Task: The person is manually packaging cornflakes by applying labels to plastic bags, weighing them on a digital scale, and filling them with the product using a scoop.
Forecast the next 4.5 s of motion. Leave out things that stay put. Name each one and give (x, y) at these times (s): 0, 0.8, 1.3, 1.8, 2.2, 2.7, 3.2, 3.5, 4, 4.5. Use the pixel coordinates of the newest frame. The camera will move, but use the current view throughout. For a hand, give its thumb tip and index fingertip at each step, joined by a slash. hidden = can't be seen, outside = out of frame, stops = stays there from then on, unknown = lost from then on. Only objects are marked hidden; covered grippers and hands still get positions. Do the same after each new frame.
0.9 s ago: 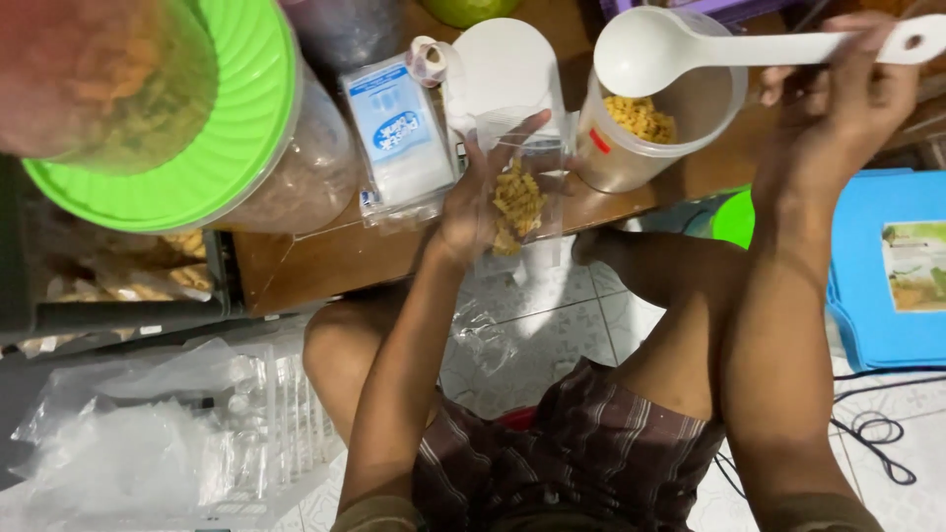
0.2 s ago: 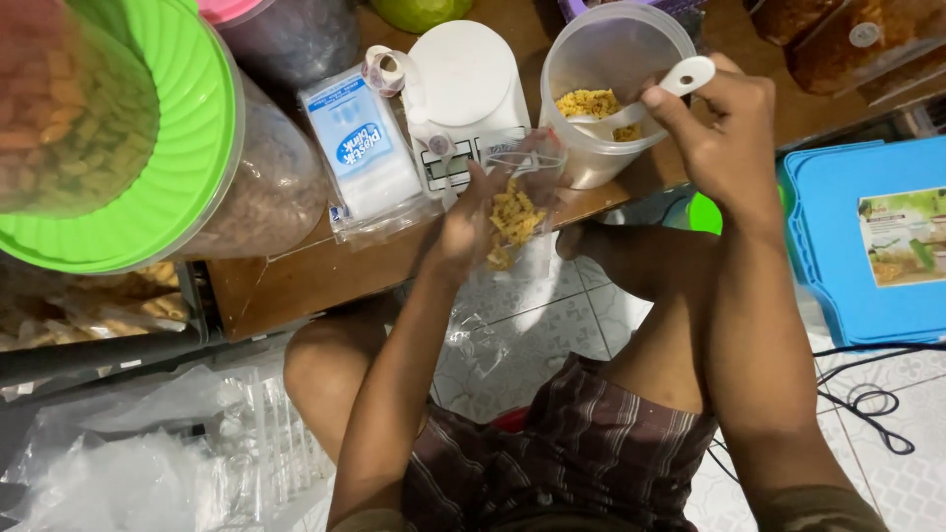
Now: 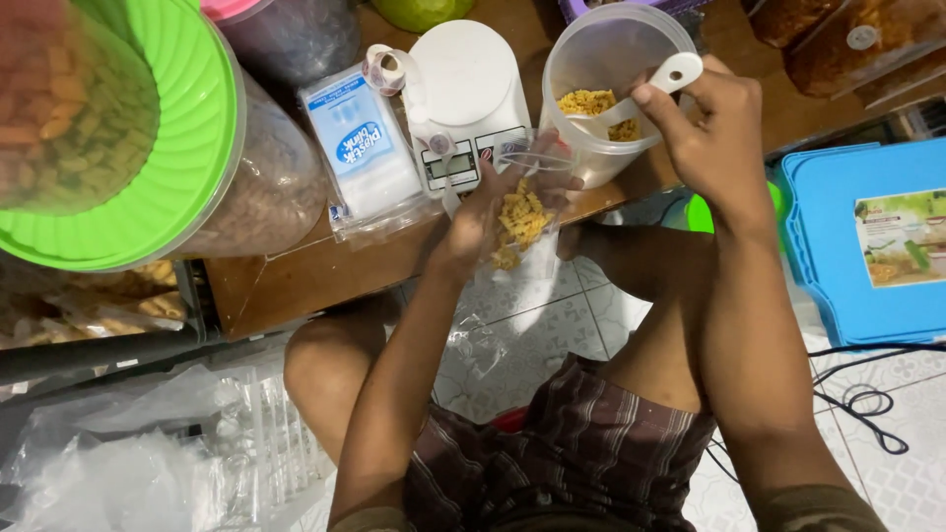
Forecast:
white plastic ladle: (628, 106) (684, 74) (697, 43) (591, 81) (579, 96) (631, 67) (663, 80) (624, 109) stops
small clear bag of cornflakes: (525, 210) (490, 202) (487, 208) (479, 210) (467, 209) (475, 203) (498, 205) (502, 205) (515, 207) (520, 208)
left hand: (483, 160)/(556, 137) (426, 154)/(503, 115) (431, 160)/(502, 120) (421, 159)/(488, 132) (408, 158)/(488, 123) (415, 152)/(487, 108) (462, 166)/(515, 134) (464, 168)/(519, 136) (468, 163)/(538, 139) (475, 165)/(550, 137)
right hand: (634, 87)/(633, 85) (780, 14)/(746, 36) (833, 12)/(791, 22) (715, 43)/(675, 51) (706, 89)/(667, 77) (778, 61)/(731, 56) (727, 50)/(704, 55) (634, 97)/(629, 97) (639, 92)/(631, 88) (645, 82)/(631, 89)

